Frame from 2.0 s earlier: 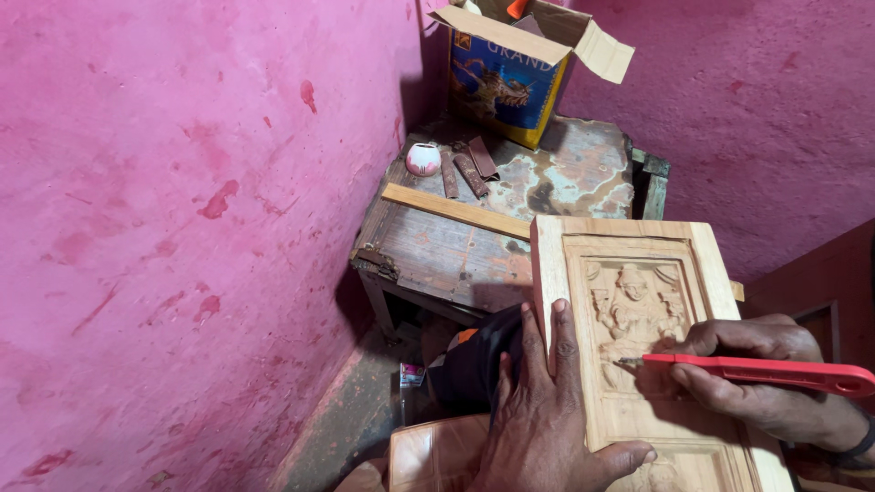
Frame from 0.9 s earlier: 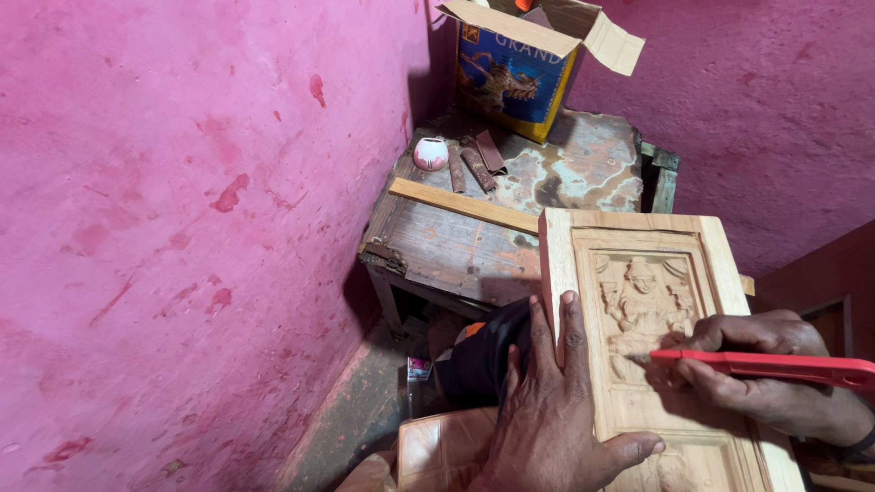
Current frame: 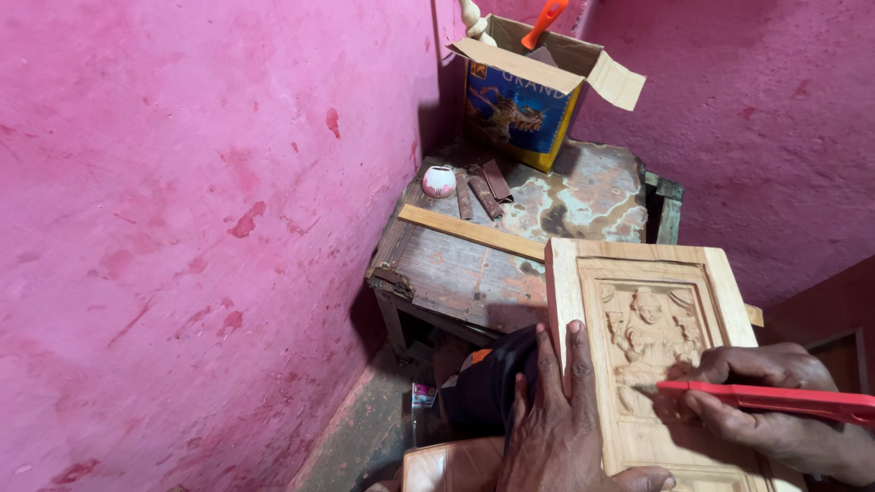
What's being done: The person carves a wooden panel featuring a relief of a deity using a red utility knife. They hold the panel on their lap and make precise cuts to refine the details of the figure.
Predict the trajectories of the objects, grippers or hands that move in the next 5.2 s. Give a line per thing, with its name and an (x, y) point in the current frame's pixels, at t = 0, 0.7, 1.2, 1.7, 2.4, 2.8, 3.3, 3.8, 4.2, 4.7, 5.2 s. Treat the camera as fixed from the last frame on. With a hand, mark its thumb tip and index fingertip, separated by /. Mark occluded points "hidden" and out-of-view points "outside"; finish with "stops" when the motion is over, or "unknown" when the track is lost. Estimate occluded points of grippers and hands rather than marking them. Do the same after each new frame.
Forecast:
red utility knife: (766, 398) (765, 401) (763, 408) (754, 395) (756, 412) (750, 405) stops
right hand: (701, 409)/(701, 402) (702, 407)/(692, 403) (708, 418)/(696, 412) (688, 393)/(695, 394) (684, 414)/(687, 409) (686, 397)/(681, 392) (685, 397)/(686, 394) (683, 411)/(680, 404) (686, 417)/(684, 404) (683, 408)/(686, 402) (689, 394)/(676, 393)

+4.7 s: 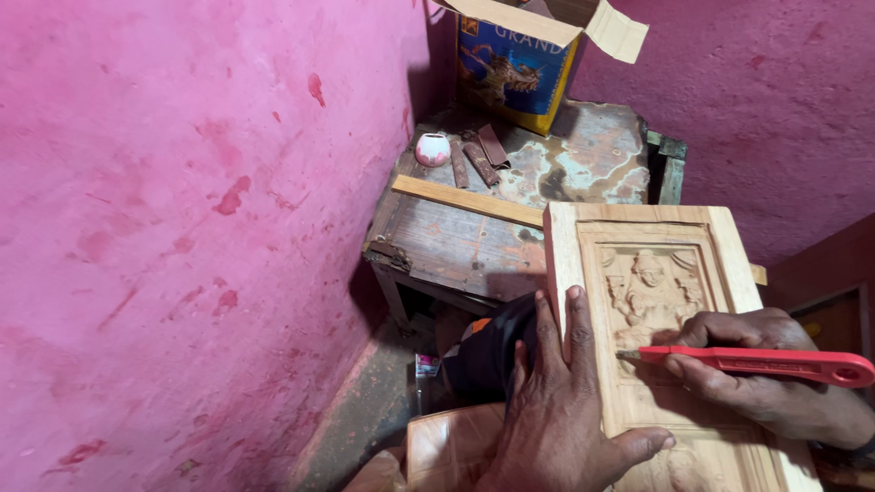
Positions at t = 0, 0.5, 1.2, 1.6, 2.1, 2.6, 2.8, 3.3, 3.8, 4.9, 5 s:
red utility knife: (752, 361) (753, 360) (750, 374) (756, 386) (746, 377) (754, 380) (757, 391) (746, 379) (755, 383) (753, 390) (747, 375)
right hand: (683, 369)/(685, 363) (689, 356)/(675, 354) (681, 383)/(675, 375) (681, 401)/(689, 391) (682, 381)/(684, 378) (679, 381)/(668, 367) (681, 392)/(684, 386) (691, 385)/(675, 372) (669, 387)/(673, 377) (674, 398)/(674, 388) (681, 383)/(671, 370)

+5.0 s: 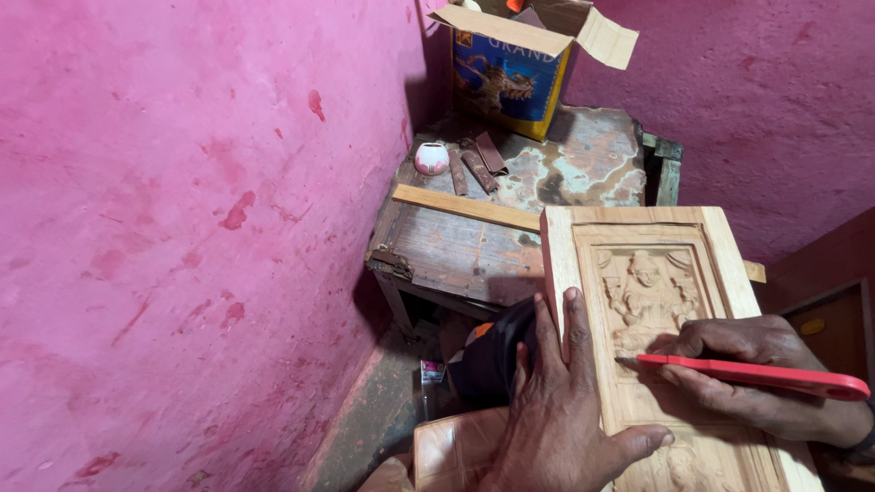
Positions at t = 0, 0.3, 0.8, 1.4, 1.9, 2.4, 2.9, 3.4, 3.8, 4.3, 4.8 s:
right hand: (683, 383)/(673, 371) (682, 397)/(679, 387) (677, 383)/(682, 376) (677, 399)/(689, 396) (681, 384)/(672, 368) (679, 381)/(675, 372) (673, 378)/(679, 375) (675, 379)/(673, 374) (683, 385)/(671, 374) (673, 389)/(679, 382) (681, 379)/(670, 366)

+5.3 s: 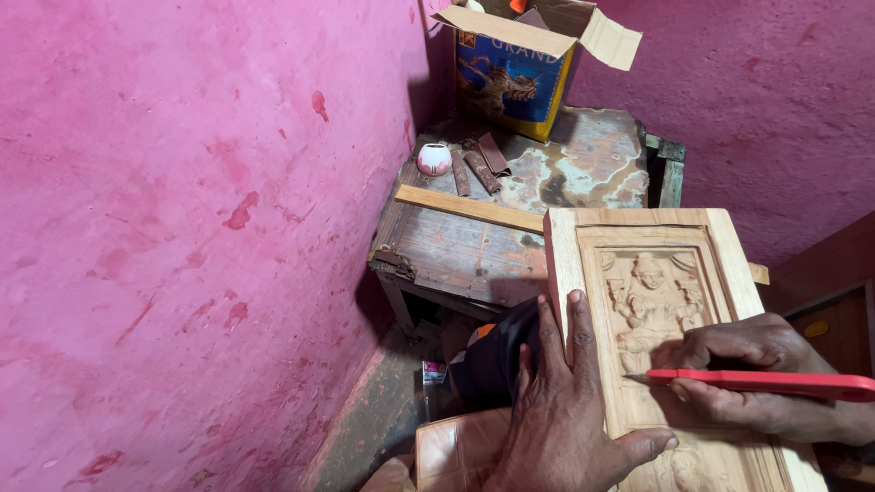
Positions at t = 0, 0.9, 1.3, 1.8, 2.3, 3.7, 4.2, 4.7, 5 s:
right hand: (681, 396)/(692, 390) (681, 377)/(677, 374) (675, 382)/(683, 379) (685, 377)/(676, 366) (675, 385)/(676, 384) (686, 381)/(694, 383) (685, 383)/(673, 371) (686, 385)/(686, 380) (686, 378)/(674, 371)

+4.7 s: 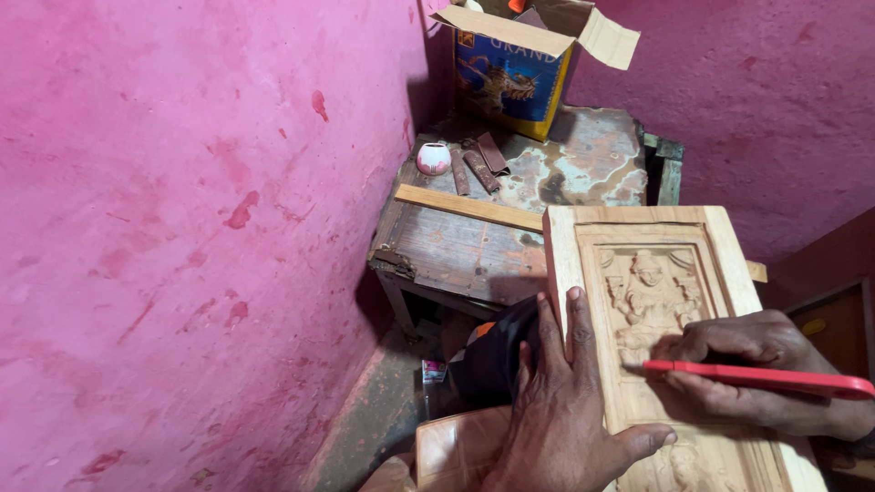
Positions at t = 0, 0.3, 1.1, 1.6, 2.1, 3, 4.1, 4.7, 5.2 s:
left hand: (670, 444)/(561, 293) (667, 446)/(560, 293) (669, 446)/(560, 295) (668, 443)/(561, 292) (670, 448)/(561, 296) (671, 445)/(560, 293) (668, 449)/(560, 295) (677, 445)/(561, 291) (638, 235)/(617, 183)
right hand: (686, 385)/(686, 379) (686, 377)/(674, 370) (688, 397)/(680, 382) (680, 377)/(668, 362) (675, 391)/(679, 387) (696, 379)/(679, 367) (675, 384)/(682, 379) (690, 378)/(672, 366) (674, 387)/(675, 390)

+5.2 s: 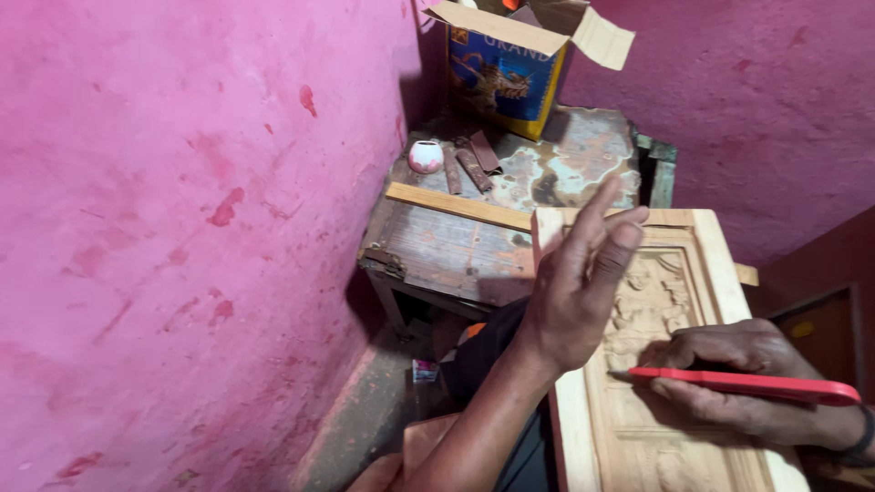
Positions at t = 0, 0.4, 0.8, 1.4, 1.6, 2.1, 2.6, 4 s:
red utility knife: (738, 383) (750, 371) (747, 374) (753, 372) (750, 377) (746, 371) stops
left hand: (633, 228)/(612, 172) (625, 248)/(626, 209) (614, 251)/(617, 218) (629, 262)/(629, 231) (611, 254)/(613, 227) (590, 249)/(612, 218) (592, 248)/(607, 216) (597, 251)/(606, 216)
right hand: (666, 383)/(667, 386) (678, 377)/(679, 378) (681, 380)/(671, 372) (679, 374)/(678, 371) (671, 378)/(672, 377) (674, 375)/(672, 371) (677, 376)/(670, 370) (684, 374)/(672, 367)

